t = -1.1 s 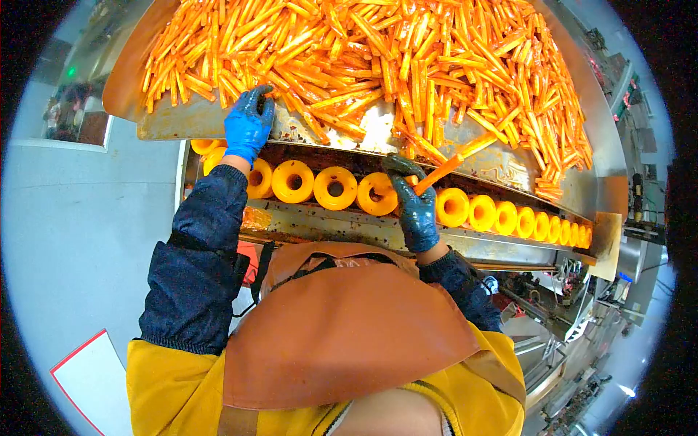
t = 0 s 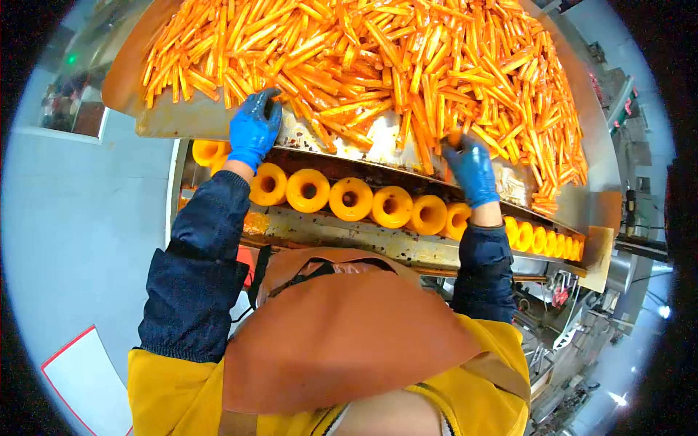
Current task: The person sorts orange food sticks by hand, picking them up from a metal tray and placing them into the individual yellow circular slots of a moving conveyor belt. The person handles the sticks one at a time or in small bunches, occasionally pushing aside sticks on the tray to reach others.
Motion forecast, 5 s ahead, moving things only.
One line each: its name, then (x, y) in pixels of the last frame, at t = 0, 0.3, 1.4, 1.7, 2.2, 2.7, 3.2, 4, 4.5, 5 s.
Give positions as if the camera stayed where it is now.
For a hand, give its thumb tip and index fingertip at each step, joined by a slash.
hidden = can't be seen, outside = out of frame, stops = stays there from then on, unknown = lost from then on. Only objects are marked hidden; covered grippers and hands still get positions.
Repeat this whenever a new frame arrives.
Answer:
bunch of orange food sticks: (419, 109) (420, 104) (420, 202) (391, 196) (356, 196) hidden hidden hidden hidden hidden
bunch of orange food sticks: hidden hidden (446, 141) (446, 141) (446, 141) (436, 127) (405, 176) (428, 201) (410, 194) (385, 192)
right hand: (438, 147)/(446, 143) (408, 113)/(431, 97) (414, 192)/(416, 180) (391, 189)/(397, 168) (348, 196)/(351, 181) (428, 134)/(442, 116) (391, 187)/(394, 170) (415, 203)/(416, 186) (397, 191)/(399, 169) (378, 194)/(381, 178)

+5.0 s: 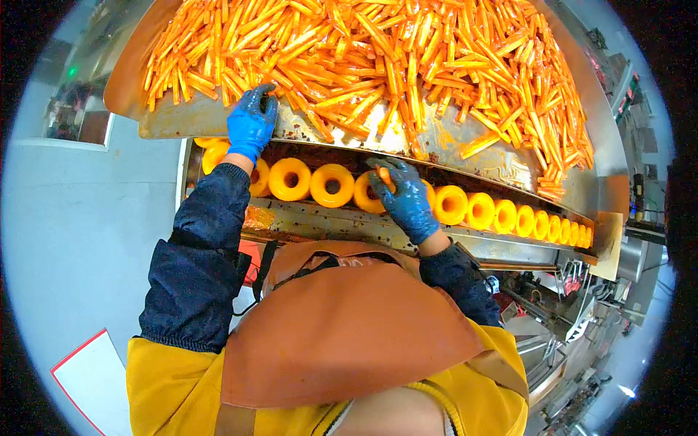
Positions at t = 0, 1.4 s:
bunch of orange food sticks: (342, 101) (377, 87)
left hand: (273, 99)/(271, 87) (377, 103)/(388, 91)
right hand: (376, 181)/(378, 164) (503, 151)/(507, 143)

